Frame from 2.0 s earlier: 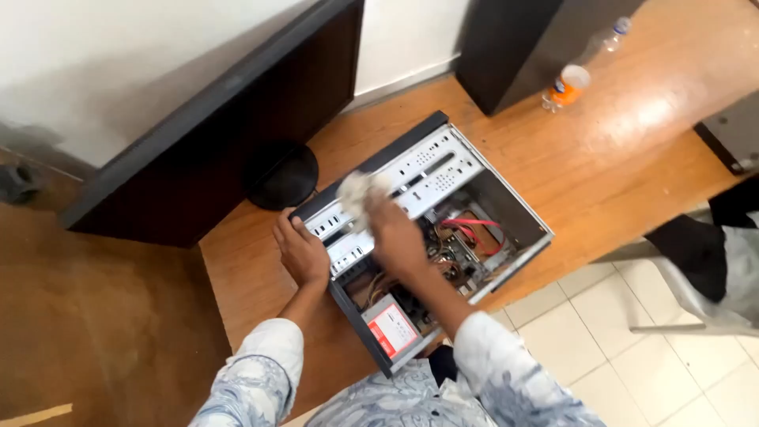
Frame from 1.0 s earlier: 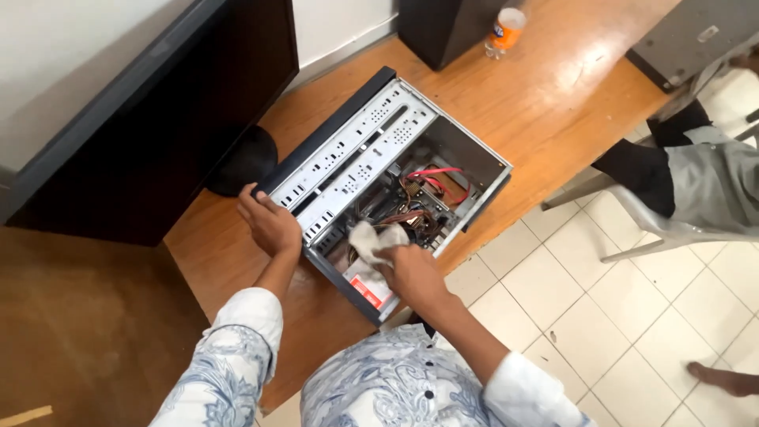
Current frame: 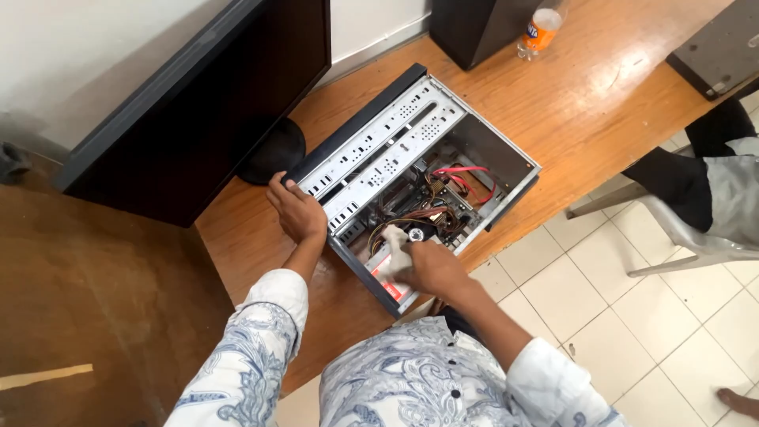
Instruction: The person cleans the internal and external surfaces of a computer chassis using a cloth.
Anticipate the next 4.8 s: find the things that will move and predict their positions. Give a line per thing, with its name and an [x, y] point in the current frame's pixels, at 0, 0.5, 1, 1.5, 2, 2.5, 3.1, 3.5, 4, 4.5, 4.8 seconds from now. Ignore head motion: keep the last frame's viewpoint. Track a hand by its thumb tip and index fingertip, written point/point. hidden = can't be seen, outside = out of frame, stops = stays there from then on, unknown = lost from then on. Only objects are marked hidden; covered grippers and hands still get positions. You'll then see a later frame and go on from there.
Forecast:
white cleaning cloth: [395, 253] [383, 261] [381, 265] [381, 266] [420, 251] [395, 255] [394, 261] [398, 253] [405, 256] [412, 249] [410, 250]
right hand: [389, 278]/[403, 254] [399, 318]/[377, 276] [380, 310]/[377, 273] [392, 304]/[384, 267] [427, 264]/[431, 239] [407, 263]/[398, 248] [398, 269]/[404, 256] [394, 269]/[400, 262] [402, 274]/[415, 278] [388, 258]/[402, 272] [373, 270]/[403, 279]

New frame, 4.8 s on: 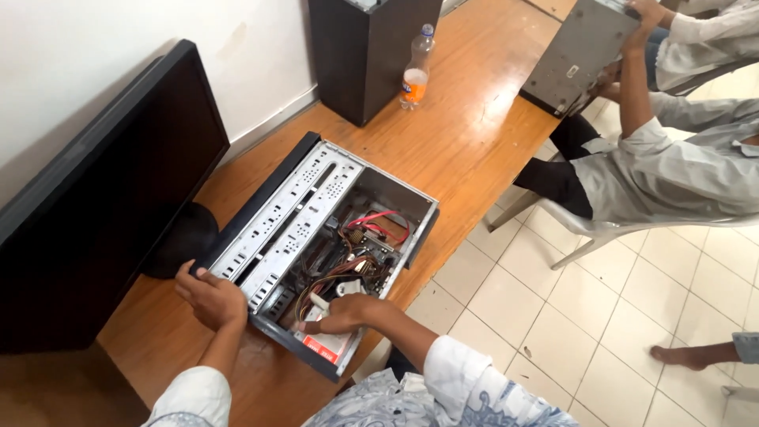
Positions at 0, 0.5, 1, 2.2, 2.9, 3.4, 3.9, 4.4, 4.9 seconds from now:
white cleaning cloth: [338, 297] [333, 297] [326, 303] [349, 291] [389, 300] [392, 285] [418, 227] [424, 235] [423, 237]
right hand: [302, 327]/[340, 326] [312, 335]/[340, 314] [294, 330]/[323, 295] [357, 309]/[349, 303] [386, 303]/[386, 300] [372, 308]/[391, 279] [394, 263]/[394, 241] [413, 232]/[427, 225] [412, 233]/[412, 231]

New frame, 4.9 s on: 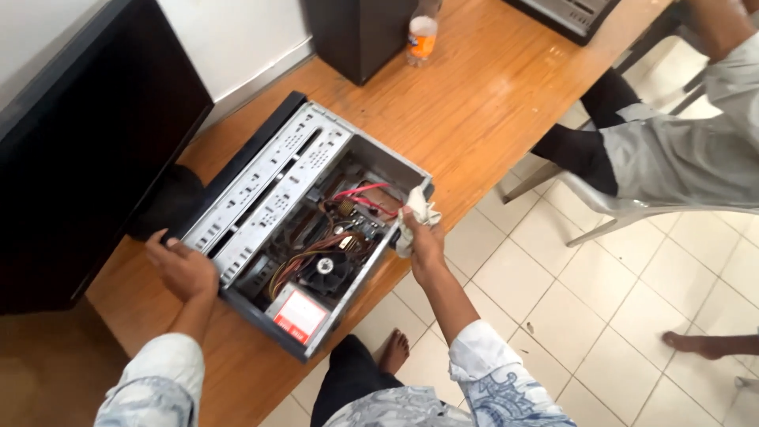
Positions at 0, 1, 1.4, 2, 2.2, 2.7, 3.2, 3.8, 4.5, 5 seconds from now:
white cleaning cloth: [415, 217] [383, 255] [365, 291] [389, 257] [368, 284] [375, 280] [385, 280] [383, 273] [372, 284] [368, 274]
right hand: [403, 212]/[404, 209] [359, 239]/[358, 245] [335, 272]/[350, 274] [356, 251]/[362, 250] [340, 273]/[363, 262] [365, 287]/[359, 284] [377, 277]/[376, 272] [367, 288]/[380, 262] [356, 308]/[370, 271] [366, 284]/[362, 269]

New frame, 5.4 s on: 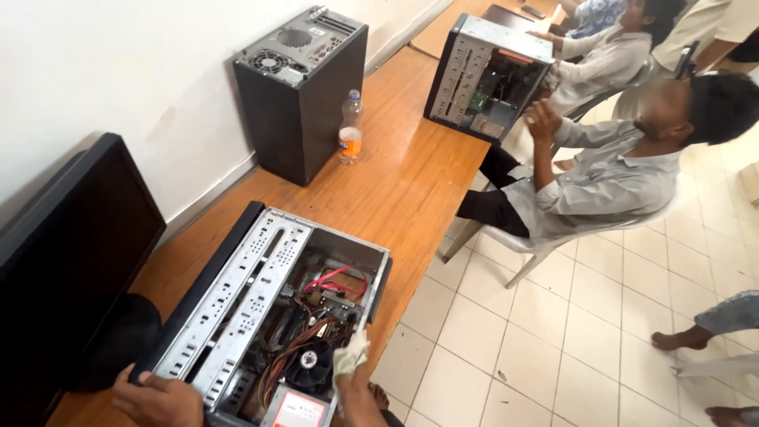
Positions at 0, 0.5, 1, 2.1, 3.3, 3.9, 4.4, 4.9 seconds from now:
left hand: [144, 370]/[139, 371] [139, 381]/[137, 379] [138, 374]/[133, 375] [147, 372]/[141, 369] [147, 364]/[135, 363] [153, 361]/[141, 357] [154, 364]/[142, 359] [174, 343]/[132, 359]
right hand: [345, 370]/[358, 356] [331, 372]/[349, 355] [328, 378]/[352, 348] [351, 343]/[354, 338] [354, 344]/[362, 332] [349, 343]/[359, 332] [339, 361]/[354, 343] [333, 373]/[351, 348]

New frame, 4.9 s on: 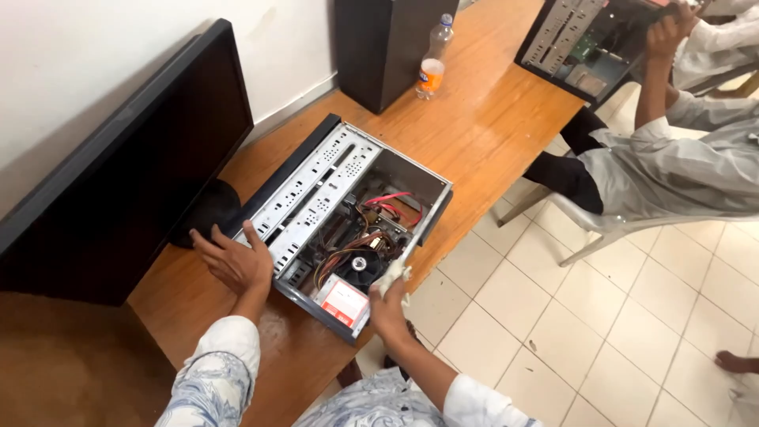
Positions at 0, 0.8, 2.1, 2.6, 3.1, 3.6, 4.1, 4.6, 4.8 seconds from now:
white cleaning cloth: [393, 279] [396, 273] [395, 275] [404, 261] [440, 207] stops
left hand: [245, 222]/[210, 227] [270, 223]/[232, 212] [268, 223]/[231, 213] [267, 227]/[231, 216] [265, 230]/[235, 222] stops
right hand: [374, 285]/[394, 269] [374, 290]/[405, 262] [372, 291]/[403, 265] [375, 279]/[401, 253] [419, 215]/[445, 194] stops

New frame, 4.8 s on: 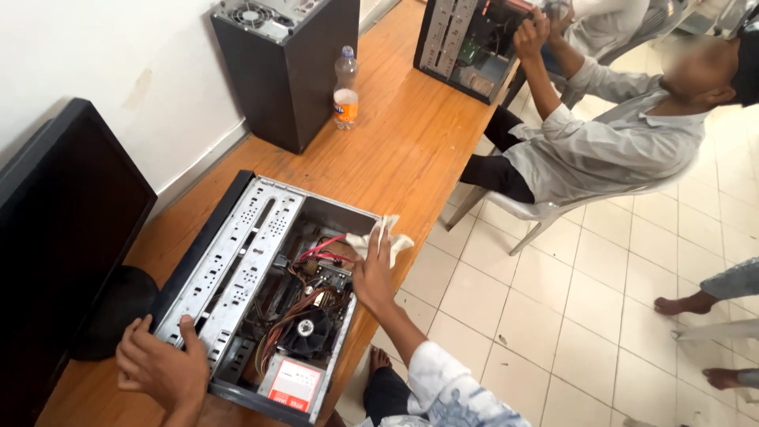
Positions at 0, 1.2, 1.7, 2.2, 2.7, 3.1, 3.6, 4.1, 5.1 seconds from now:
white cleaning cloth: [379, 242] [369, 255] [346, 289] [332, 270] [355, 298] [344, 382] [348, 393] [432, 331] [388, 381]
open computer chassis: [270, 297] [270, 297] [270, 297] [270, 297] [270, 297] [254, 286] [247, 298] [269, 303] [264, 292]
left hand: [188, 317]/[151, 322] [190, 306]/[154, 304] [206, 306]/[138, 312] [178, 315]/[136, 316] [180, 315]/[144, 312] [173, 317]/[133, 317] [173, 330]/[133, 325] [249, 407]/[210, 407] [183, 289]/[138, 288]
right hand: [359, 256]/[380, 224] [351, 271]/[371, 241] [319, 314]/[340, 277] [335, 289]/[343, 260] [355, 296]/[336, 296] [341, 354]/[337, 346] [327, 365]/[340, 350] [400, 292]/[406, 292] [380, 328]/[395, 323]

